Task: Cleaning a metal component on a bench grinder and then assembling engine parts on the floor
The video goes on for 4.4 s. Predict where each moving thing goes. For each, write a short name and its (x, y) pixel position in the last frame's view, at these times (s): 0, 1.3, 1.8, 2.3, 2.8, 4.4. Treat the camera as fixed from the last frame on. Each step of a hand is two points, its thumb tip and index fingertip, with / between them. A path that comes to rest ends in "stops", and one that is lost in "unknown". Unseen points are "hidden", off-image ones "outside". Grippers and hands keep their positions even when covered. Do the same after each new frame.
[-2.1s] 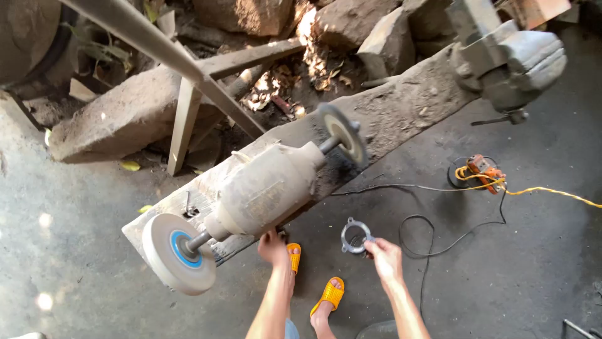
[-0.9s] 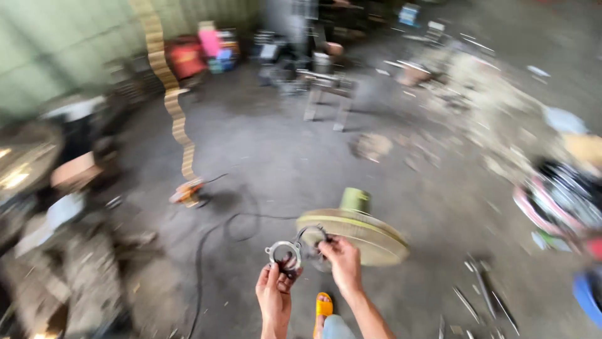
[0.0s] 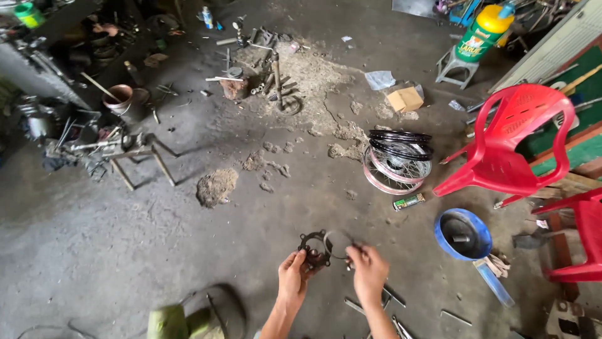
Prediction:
metal ring with three tabs: (315, 250) (310, 35) outside outside outside outside
thin plain metal ring: (338, 244) (386, 29) outside outside hidden hidden
left hand: (302, 252)/(308, 253) (304, 32)/(303, 36) outside outside outside outside
right hand: (350, 252)/(352, 246) (388, 23)/(388, 26) unknown

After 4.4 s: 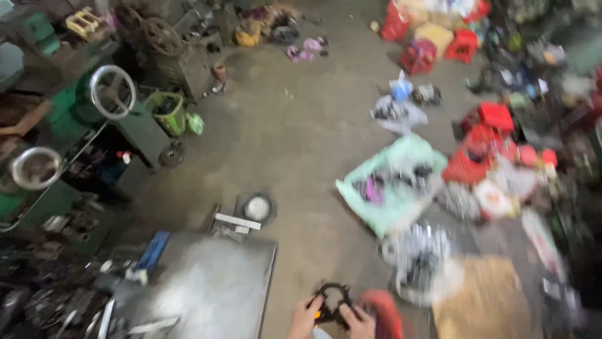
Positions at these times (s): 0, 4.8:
metal ring with three tabs: (332, 301) outside
left hand: (319, 302)/(323, 304) outside
right hand: (344, 311)/(343, 308) (302, 1)/(302, 1)

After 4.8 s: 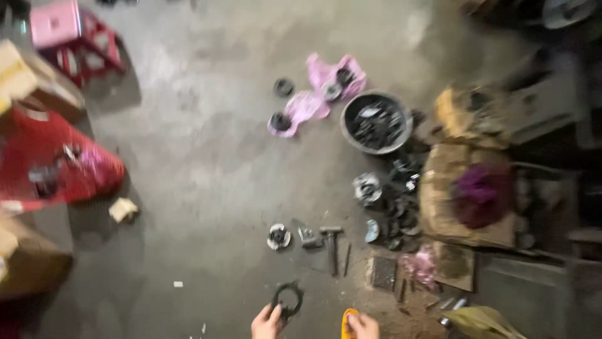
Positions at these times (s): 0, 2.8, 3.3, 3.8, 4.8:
metal ring with three tabs: (287, 299) (285, 211) (284, 206) (292, 203) (279, 222)
dark cloth rag: hidden hidden hidden (394, 243) (296, 231)
left hand: (278, 308)/(281, 305) (275, 219)/(274, 217) (287, 209)/(282, 206) (287, 203)/(286, 201) (280, 218)/(275, 213)

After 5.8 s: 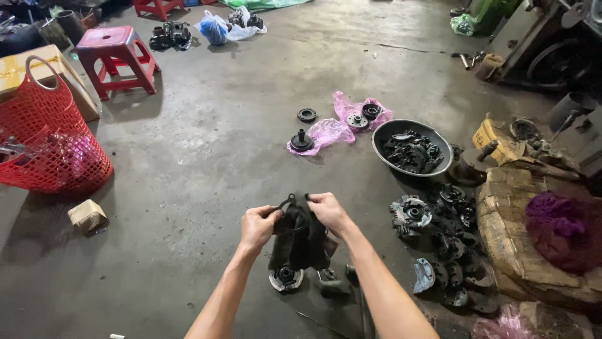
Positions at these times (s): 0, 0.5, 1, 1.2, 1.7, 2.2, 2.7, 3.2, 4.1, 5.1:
metal ring with three tabs: (291, 213) (289, 207) (296, 220) (298, 213) (313, 221) (295, 219) (293, 205) (296, 217) (299, 216) (291, 203)
dark cloth rag: (301, 239) (307, 226) (310, 234) (307, 229) (317, 222) (310, 237) (309, 230) (315, 227) (308, 237) (302, 230)
left hand: (280, 213)/(280, 211) (280, 208)/(280, 208) (292, 218)/(295, 213) (290, 212)/(291, 207) (302, 221)/(302, 219) (283, 216)/(284, 213) (281, 206)/(282, 206) (302, 219)/(298, 216) (288, 216)/(285, 214) (281, 202)/(280, 202)
right hand: (303, 205)/(298, 209) (305, 201)/(302, 204) (313, 207)/(314, 210) (320, 193)/(317, 195) (319, 199)/(317, 206) (307, 214)/(306, 217) (312, 208)/(308, 209) (318, 213)/(314, 214) (311, 204)/(309, 207) (306, 203)/(312, 207)

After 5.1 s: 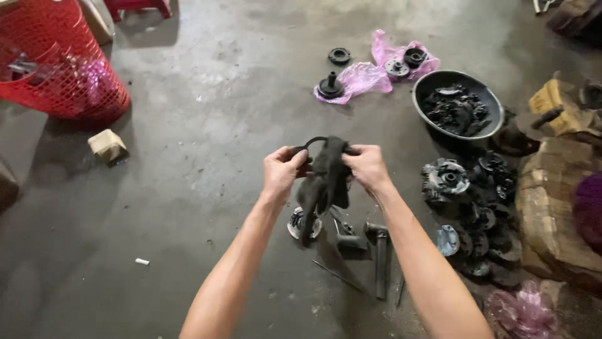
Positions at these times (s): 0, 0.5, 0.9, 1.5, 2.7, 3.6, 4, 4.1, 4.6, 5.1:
metal ring with three tabs: (317, 153) (290, 199) (276, 224) stops
metal ring with three tabs: hidden (318, 178) (315, 170) (328, 136) (325, 177) (322, 174) (321, 179) (320, 178) (315, 171) (324, 171)
dark cloth rag: (325, 184) (368, 144) (361, 151) (356, 185) (337, 190) (335, 190) (329, 190) (331, 192) (334, 192) (337, 185)
left hand: (306, 152)/(305, 152) (264, 219)/(265, 220) (296, 188)/(290, 189) (322, 170)/(320, 167) (319, 175)/(319, 175) (316, 171)/(315, 165) (317, 178)/(315, 176) (315, 176)/(313, 173) (306, 166)/(304, 167) (321, 173)/(318, 166)
right hand: (333, 156)/(338, 161) (380, 112)/(373, 123) (384, 130)/(373, 133) (364, 159)/(358, 170) (336, 165)/(334, 168) (339, 173)/(330, 168) (332, 165)/(333, 174) (333, 170)/(329, 174) (334, 169)/(331, 170) (346, 166)/(343, 167)

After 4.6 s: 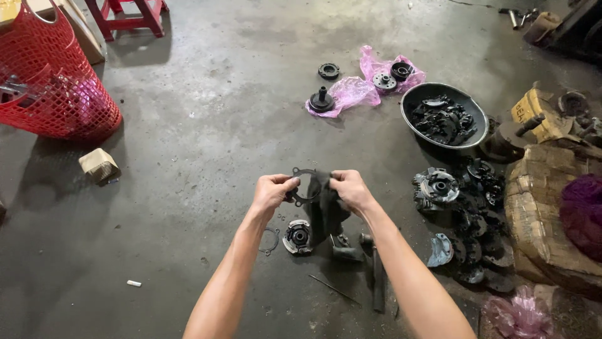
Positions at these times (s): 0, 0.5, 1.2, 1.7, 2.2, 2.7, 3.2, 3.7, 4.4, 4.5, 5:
metal ring with three tabs: (305, 186) (314, 188) (305, 188) (310, 193) (321, 194) (311, 189) (316, 190) (321, 202) (315, 197) stops
dark cloth rag: (326, 205) (328, 198) (314, 205) (326, 203) (326, 206) (317, 211) (315, 199) (327, 208) (325, 213) (319, 208) (330, 216)
left hand: (298, 180)/(296, 181) (312, 187)/(309, 180) (296, 185)/(295, 184) (304, 188)/(303, 183) (314, 193)/(311, 187) (301, 187)/(302, 185) (309, 187)/(307, 188) (313, 200)/(310, 200) (307, 194)/(308, 190) (304, 190)/(304, 187) (308, 200)/(308, 196)
right hand: (325, 182)/(322, 183) (337, 179)/(334, 180) (323, 184)/(318, 184) (331, 190)/(324, 188) (330, 183)/(331, 186) (326, 180)/(329, 185) (330, 175)/(329, 180) (335, 183)/(331, 189) (326, 195)/(322, 193) (326, 194)/(322, 187) (329, 180)/(332, 189)

